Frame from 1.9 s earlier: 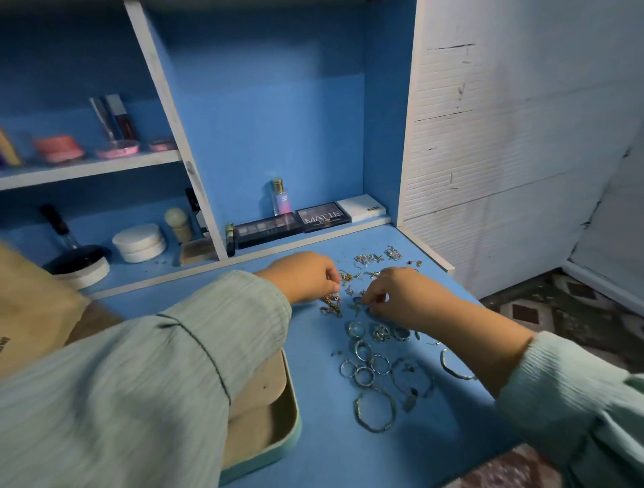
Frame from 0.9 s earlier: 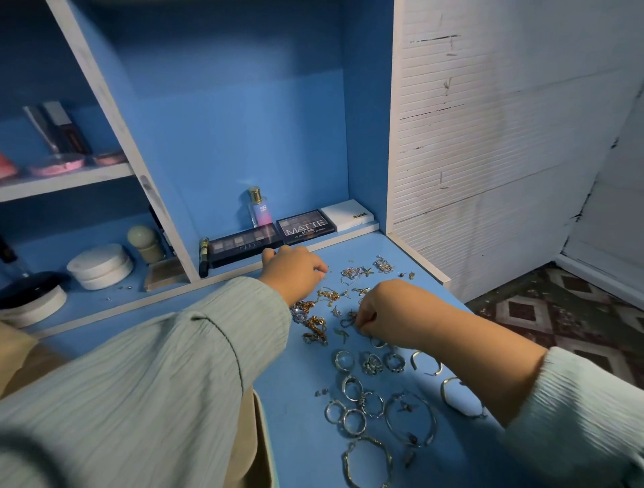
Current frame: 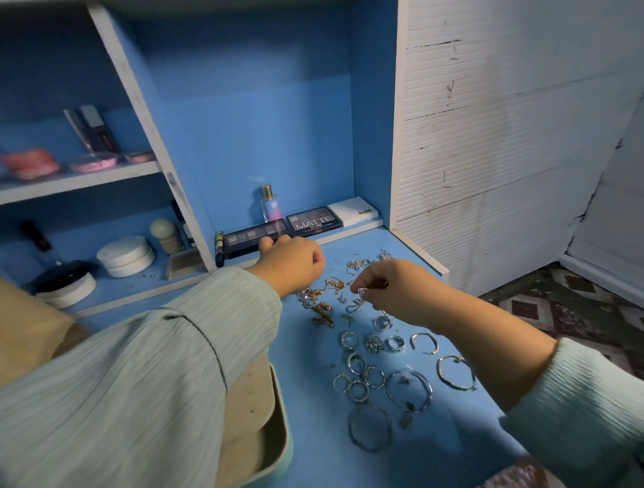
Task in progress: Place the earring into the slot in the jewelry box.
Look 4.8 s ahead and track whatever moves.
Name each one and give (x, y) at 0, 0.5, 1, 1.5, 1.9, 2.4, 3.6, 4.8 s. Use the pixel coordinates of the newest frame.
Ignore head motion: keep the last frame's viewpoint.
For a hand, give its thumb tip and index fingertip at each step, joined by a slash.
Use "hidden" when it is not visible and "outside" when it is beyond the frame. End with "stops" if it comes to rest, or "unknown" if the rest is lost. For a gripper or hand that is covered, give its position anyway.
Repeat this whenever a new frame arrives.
beige perforated earring panel: (249, 402) (249, 402) (249, 402) (224, 354) (221, 335) (223, 338) (193, 367) (194, 373)
small silver stud earring: (360, 292) (309, 350) (270, 413) (244, 369) (232, 328) (230, 333) (244, 361) (248, 366)
left hand: (315, 254)/(318, 266) (289, 319)/(286, 327) (199, 384)/(203, 394) (193, 327)/(196, 332) (188, 285)/(193, 289) (187, 303)/(189, 302) (235, 331)/(228, 348) (242, 343)/(234, 362)
right hand: (364, 288)/(348, 290) (321, 351)/(306, 358) (282, 405)/(263, 421) (251, 365)/(234, 375) (236, 327)/(219, 331) (234, 332)/(222, 329) (242, 366)/(243, 356) (245, 367)/(246, 361)

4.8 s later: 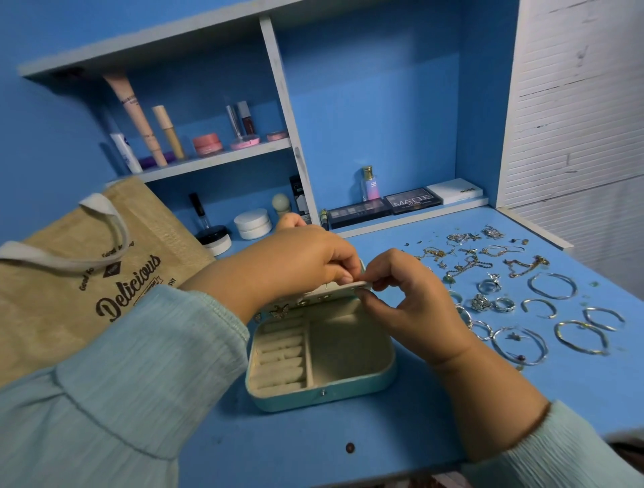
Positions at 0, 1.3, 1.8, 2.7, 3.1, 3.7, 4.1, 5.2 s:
beige perforated earring panel: (314, 298) (311, 297) (311, 297) (309, 293) (351, 284) (271, 322) (300, 322) (300, 322)
left hand: (357, 272)/(353, 282) (353, 280)/(356, 286) (354, 273)/(349, 285) (355, 260)/(352, 263) (349, 272)/(356, 270) (372, 340)/(376, 321) (468, 346)/(469, 341) (516, 314)/(516, 320)
right hand: (360, 291)/(363, 280) (359, 290)/(361, 278) (359, 287)/(361, 276) (356, 285)/(357, 271) (364, 284)/(363, 285) (409, 297)/(403, 303) (534, 324)/(542, 334) (586, 335)/(577, 332)

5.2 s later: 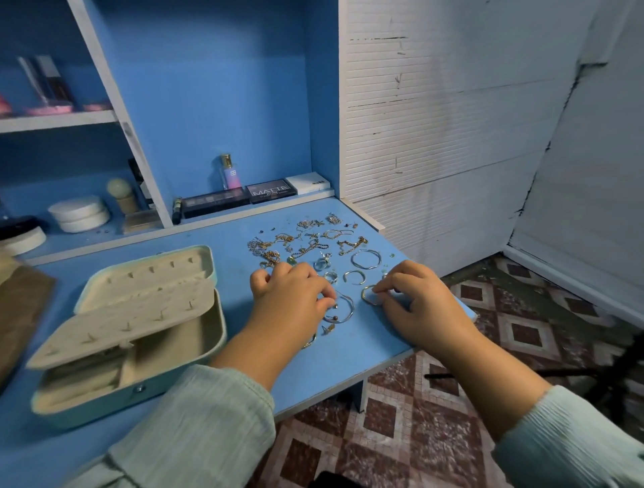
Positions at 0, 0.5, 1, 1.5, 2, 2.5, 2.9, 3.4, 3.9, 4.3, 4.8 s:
beige perforated earring panel: (126, 322) (126, 322) (126, 322) (126, 322) (126, 322) (126, 322) (126, 322) (126, 322) (137, 291) (144, 266) (152, 260)
tiny earring piece: hidden hidden hidden hidden (332, 267) (333, 252) (300, 247) (164, 303) (134, 287) (115, 254) (118, 253)
left hand: (333, 284)/(336, 289) (325, 277)/(329, 282) (312, 269)/(318, 282) (310, 269)/(315, 275) (307, 267)/(311, 273) (315, 269)/(315, 269) (287, 263)/(290, 262) (134, 322)/(134, 326) (24, 341)/(31, 338) (38, 292)/(40, 292) (63, 281)/(62, 281)
right hand: (379, 293)/(374, 292) (408, 263)/(392, 262) (398, 260)/(388, 257) (340, 259)/(333, 258) (329, 262)/(328, 262) (337, 244)/(335, 251) (300, 243)/(297, 246) (171, 290)/(163, 309) (134, 285)/(130, 294) (113, 250)/(115, 257) (120, 244)/(121, 250)

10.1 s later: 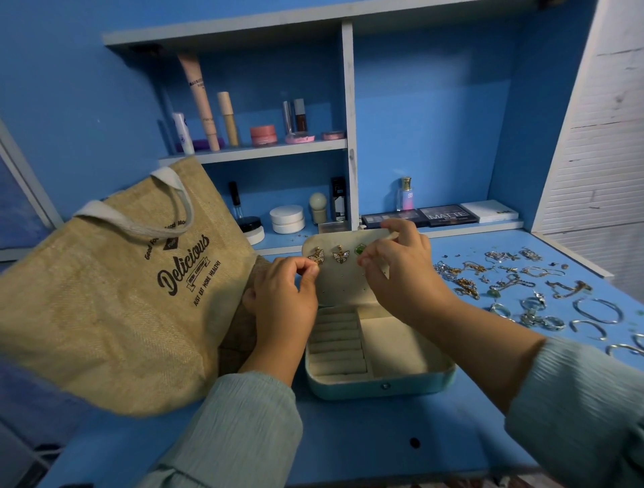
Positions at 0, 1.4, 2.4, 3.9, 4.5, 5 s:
tiny earring piece: (360, 260) (356, 243) (329, 238) stops
left hand: (311, 265)/(310, 267) (312, 259)/(312, 260) (313, 258)/(315, 259) (313, 259)/(313, 265) (314, 256)/(315, 265) (320, 256)/(305, 241)
right hand: (363, 254)/(358, 256) (359, 229)/(352, 236) (325, 232)/(328, 237) (327, 231)/(332, 237) (326, 232)/(328, 240) (327, 226)/(328, 237)

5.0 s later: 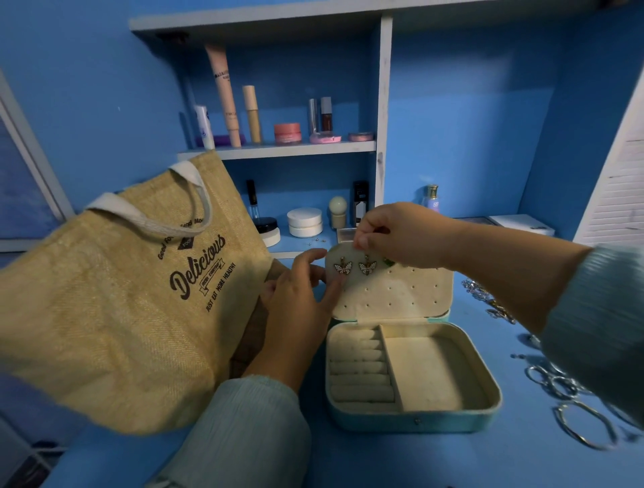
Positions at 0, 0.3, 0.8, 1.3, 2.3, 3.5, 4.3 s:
beige perforated earring panel: (388, 286) (395, 291) (397, 323) (395, 329) (395, 328) (405, 330) (399, 326)
tiny earring piece: (356, 244) (357, 250) (344, 301) (347, 314) (345, 320) (347, 317) (344, 314)
left hand: (344, 266)/(329, 249) (344, 283)/(343, 283) (345, 321)/(336, 319) (342, 322)/(331, 317) stops
right hand: (355, 234)/(355, 246) (358, 237)/(356, 254) (342, 294)/(344, 308) (343, 308)/(345, 312) (341, 313)/(339, 322) (346, 310)/(349, 319) (341, 308)/(343, 316)

